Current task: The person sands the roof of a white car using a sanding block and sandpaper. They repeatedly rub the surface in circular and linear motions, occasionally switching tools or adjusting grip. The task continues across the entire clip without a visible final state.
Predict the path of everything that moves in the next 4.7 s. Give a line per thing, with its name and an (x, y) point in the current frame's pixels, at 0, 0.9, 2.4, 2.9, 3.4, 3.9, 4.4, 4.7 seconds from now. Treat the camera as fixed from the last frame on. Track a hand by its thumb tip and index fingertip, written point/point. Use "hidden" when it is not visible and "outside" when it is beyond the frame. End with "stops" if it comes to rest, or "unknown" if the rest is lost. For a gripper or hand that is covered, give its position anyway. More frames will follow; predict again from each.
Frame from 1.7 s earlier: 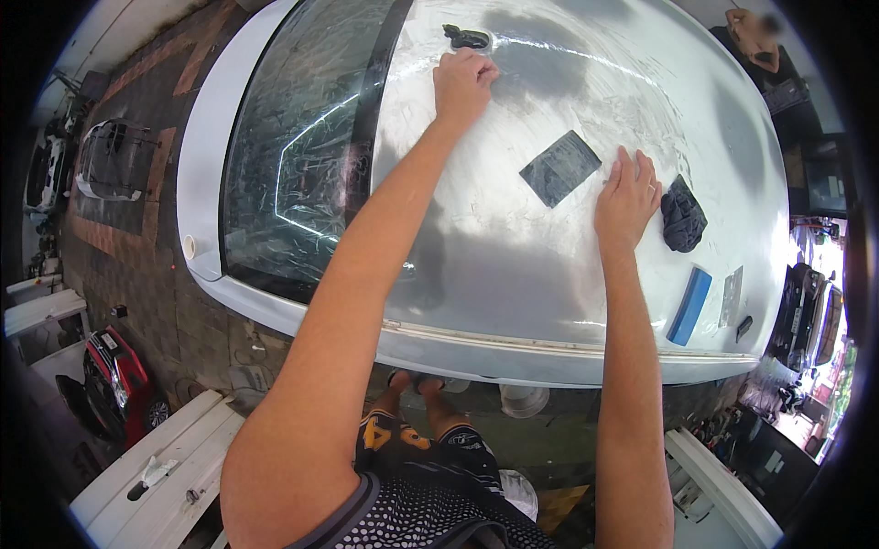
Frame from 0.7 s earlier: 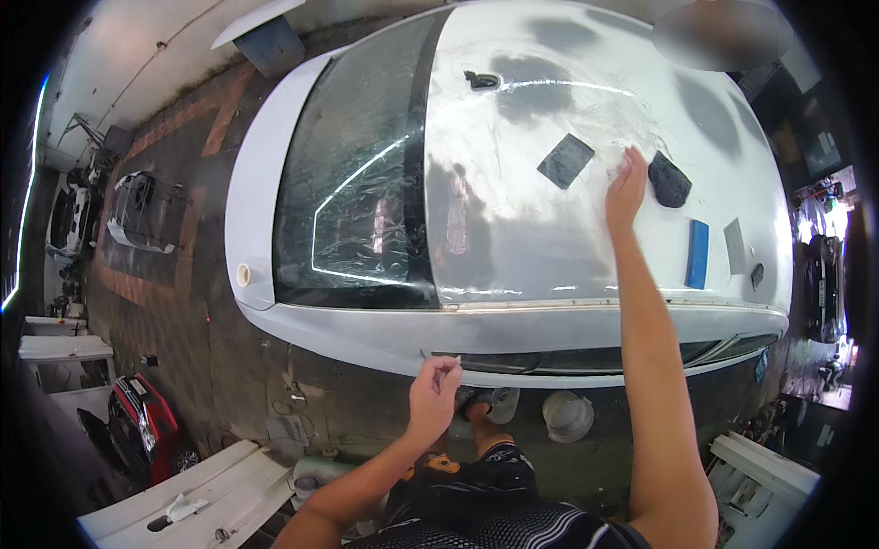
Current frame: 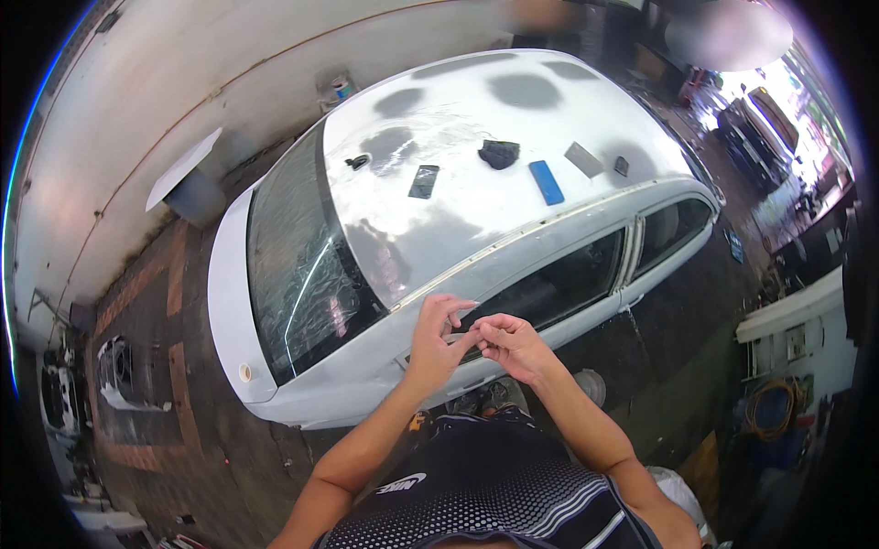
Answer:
small gray piece of sandpaper: (464, 336) (571, 392) hidden hidden hidden hidden hidden hidden
scrap of white masking tape: (468, 306) (589, 346) (538, 323) hidden hidden hidden (389, 458) hidden
left hand: (481, 334)/(472, 303) (576, 344)/(587, 339) (526, 314)/(552, 311) (435, 331)/(452, 306) (363, 382)/(369, 355) (417, 395)/(427, 392) (378, 459)/(368, 459) (395, 490)/(393, 489)
right hand: (485, 327)/(474, 322) (572, 374)/(565, 361) (542, 327)/(541, 317) (455, 331)/(445, 300) (398, 375)/(383, 355) (397, 375)/(390, 368) (493, 375)/(484, 380) (470, 435)/(477, 440)

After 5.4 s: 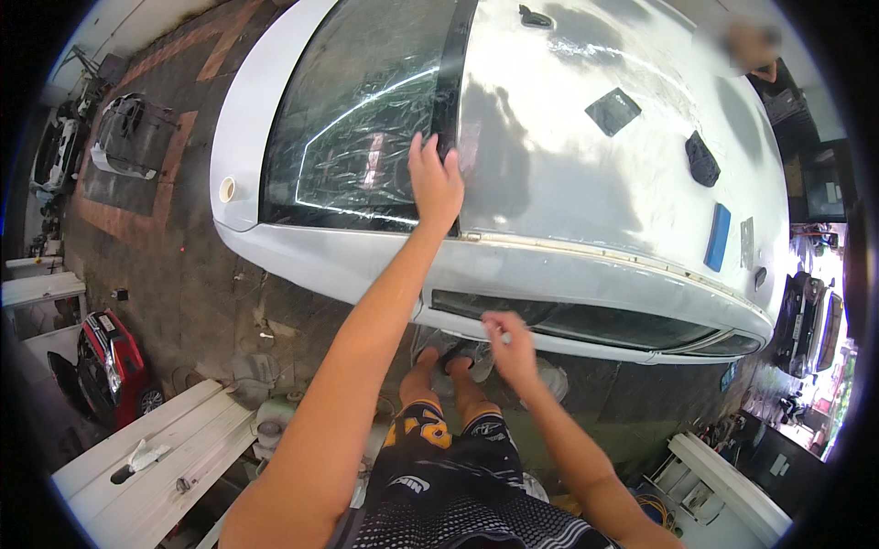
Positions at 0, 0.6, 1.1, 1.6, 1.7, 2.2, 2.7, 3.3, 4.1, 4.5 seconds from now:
small gray piece of sandpaper: (505, 338) (562, 40) (556, 22) hidden hidden hidden hidden hidden hidden (568, 32)
left hand: (450, 152)/(434, 134) (465, 105)/(451, 88) (468, 108)/(455, 90) unknown
right hand: (490, 325)/(487, 318) (553, 44)/(570, 39) (533, 34)/(553, 30) (536, 34)/(555, 31) (536, 33)/(555, 31) (538, 36)/(555, 33) (542, 36)/(556, 31) (547, 37)/(554, 28) (550, 35)/(551, 25) (556, 31)/(556, 22)

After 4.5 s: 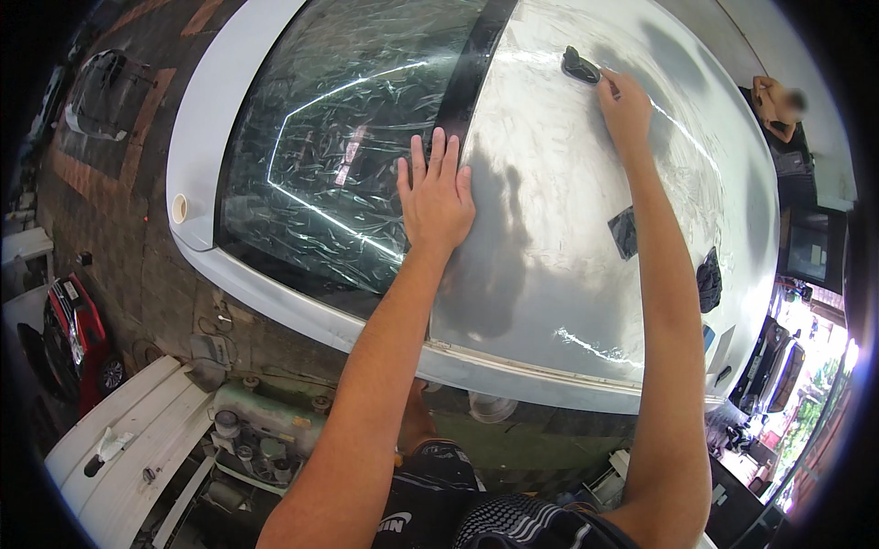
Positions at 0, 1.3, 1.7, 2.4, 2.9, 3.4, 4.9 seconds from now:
right hand: (598, 83)/(601, 69) (565, 69)/(581, 60) (564, 73)/(581, 58) (564, 73)/(583, 63) (564, 74)/(583, 65) (576, 77)/(582, 56) (570, 74)/(589, 68)

